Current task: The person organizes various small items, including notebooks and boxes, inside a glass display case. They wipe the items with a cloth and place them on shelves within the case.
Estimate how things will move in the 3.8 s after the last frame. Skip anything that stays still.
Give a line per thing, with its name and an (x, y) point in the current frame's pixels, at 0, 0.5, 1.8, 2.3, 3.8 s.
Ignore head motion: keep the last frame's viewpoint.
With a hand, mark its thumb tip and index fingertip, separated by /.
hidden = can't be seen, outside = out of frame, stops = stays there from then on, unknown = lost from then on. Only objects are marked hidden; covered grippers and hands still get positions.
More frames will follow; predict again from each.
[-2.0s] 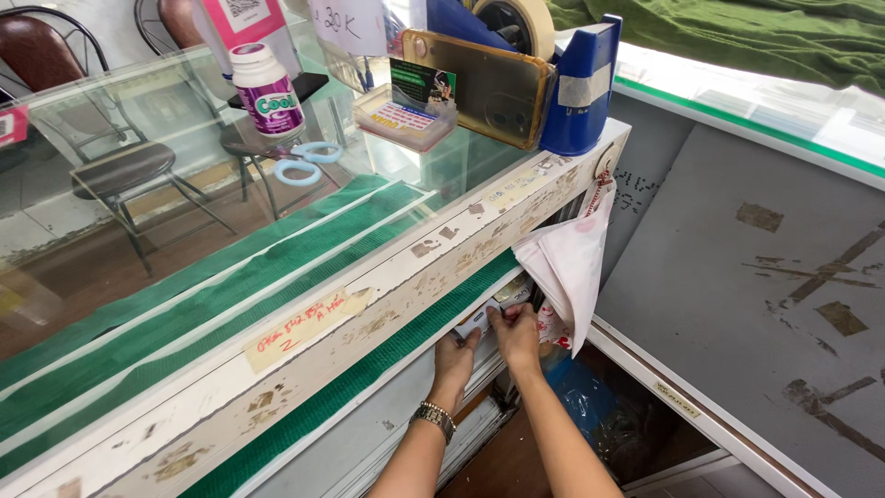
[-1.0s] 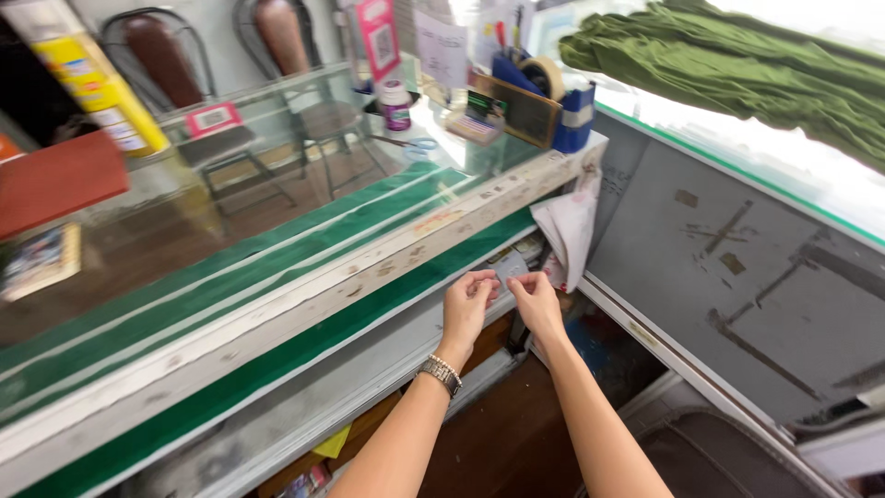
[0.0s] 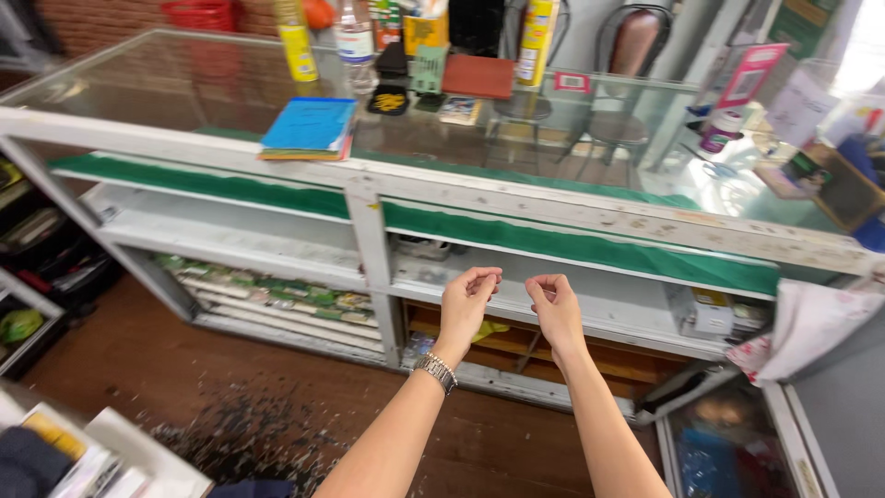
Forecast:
left hand: (493, 277)/(500, 274) (306, 347)/(313, 340) outside outside outside
right hand: (530, 281)/(533, 282) (362, 330)/(369, 327) outside outside outside

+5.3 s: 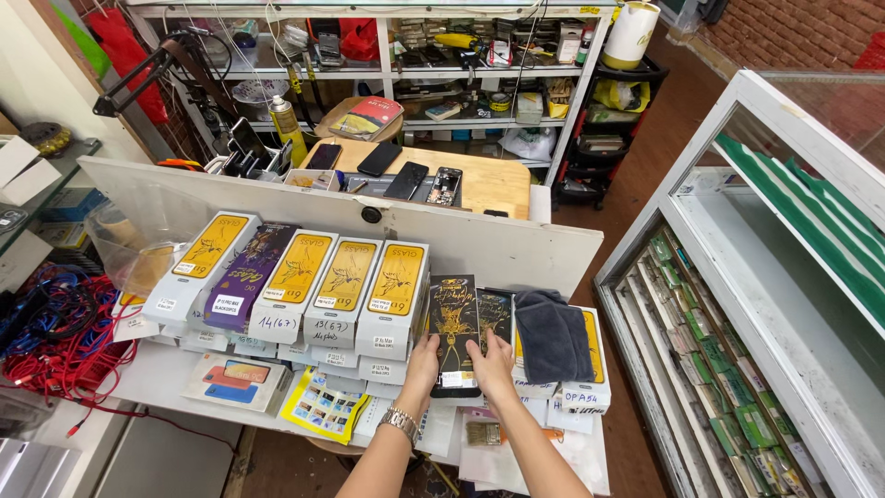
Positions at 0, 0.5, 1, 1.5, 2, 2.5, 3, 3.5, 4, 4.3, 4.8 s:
black and gold box stack: (454, 332) (463, 332) (584, 411) outside outside hidden hidden outside outside outside hidden
left hand: (432, 335)/(435, 332) (441, 339)/(441, 332) (556, 395)/(554, 379) outside outside outside outside outside outside outside outside
right hand: (469, 339)/(491, 323) (478, 347)/(471, 342) (598, 435)/(590, 414) outside outside outside outside outside outside outside outside

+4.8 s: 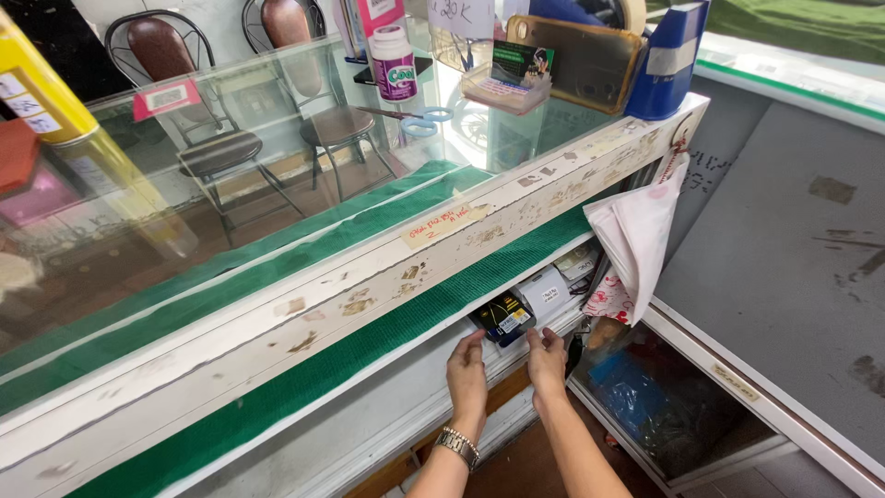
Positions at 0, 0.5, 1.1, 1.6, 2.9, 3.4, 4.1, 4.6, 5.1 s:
left hand: (477, 343)/(483, 333) (500, 355)/(508, 356) outside outside unknown
right hand: (533, 329)/(548, 330) (516, 344)/(534, 335) outside/(403, 443) outside unknown

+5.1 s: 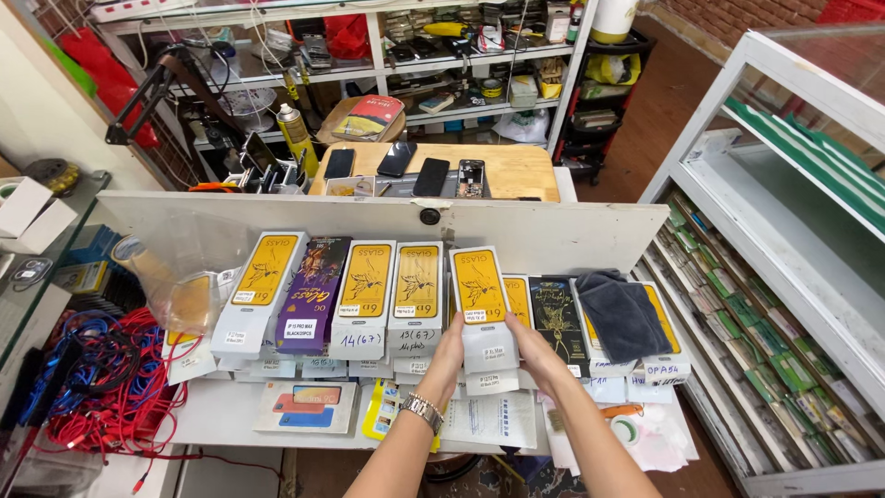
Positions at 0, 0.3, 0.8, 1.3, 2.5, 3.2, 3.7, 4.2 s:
stack of two yellow and white boxes: (483, 304) (508, 295) (652, 354) outside outside outside outside outside
left hand: (460, 314)/(477, 319) (487, 288)/(491, 314) (624, 351)/(630, 367) outside outside outside outside outside
right hand: (508, 314)/(495, 324) (537, 297)/(519, 317) (688, 381)/(649, 377) outside outside outside outside outside

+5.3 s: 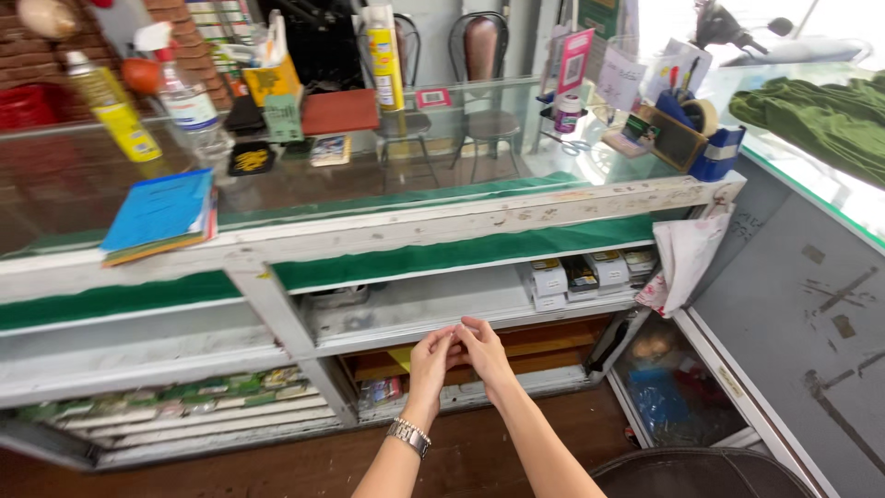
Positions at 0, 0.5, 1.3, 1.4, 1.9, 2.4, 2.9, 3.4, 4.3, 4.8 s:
left hand: (449, 335)/(457, 330) (337, 433)/(340, 419) outside outside outside unknown
right hand: (461, 327)/(461, 321) (352, 414)/(358, 395) outside outside outside outside outside outside outside outside

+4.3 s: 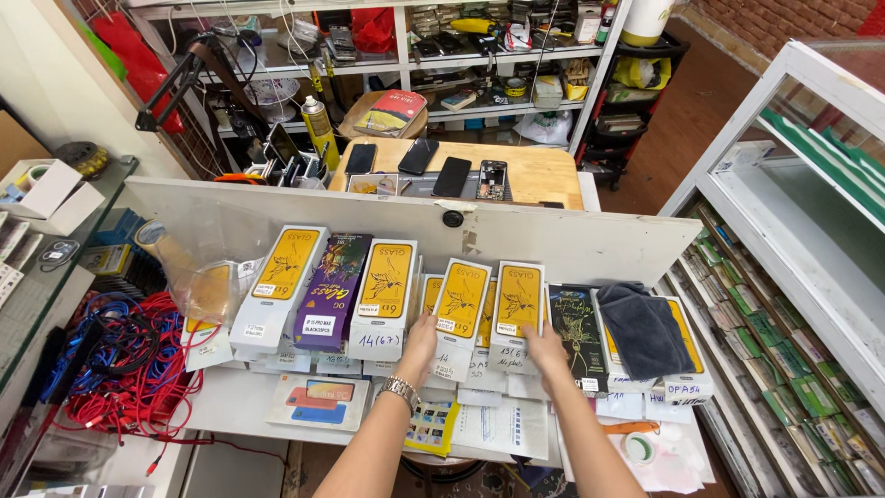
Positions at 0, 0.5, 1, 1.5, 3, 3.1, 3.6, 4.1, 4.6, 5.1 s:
yellow and white box marked 14: (458, 315) (467, 302) (505, 287) (685, 342) outside outside outside outside outside outside
left hand: (431, 317)/(428, 311) (447, 298)/(449, 301) (487, 245)/(497, 268) (682, 339)/(670, 335) outside outside outside outside outside outside
right hand: (526, 328)/(540, 323) (476, 304)/(485, 301) (533, 273)/(526, 277) (743, 366)/(722, 347) outside outside outside outside outside outside

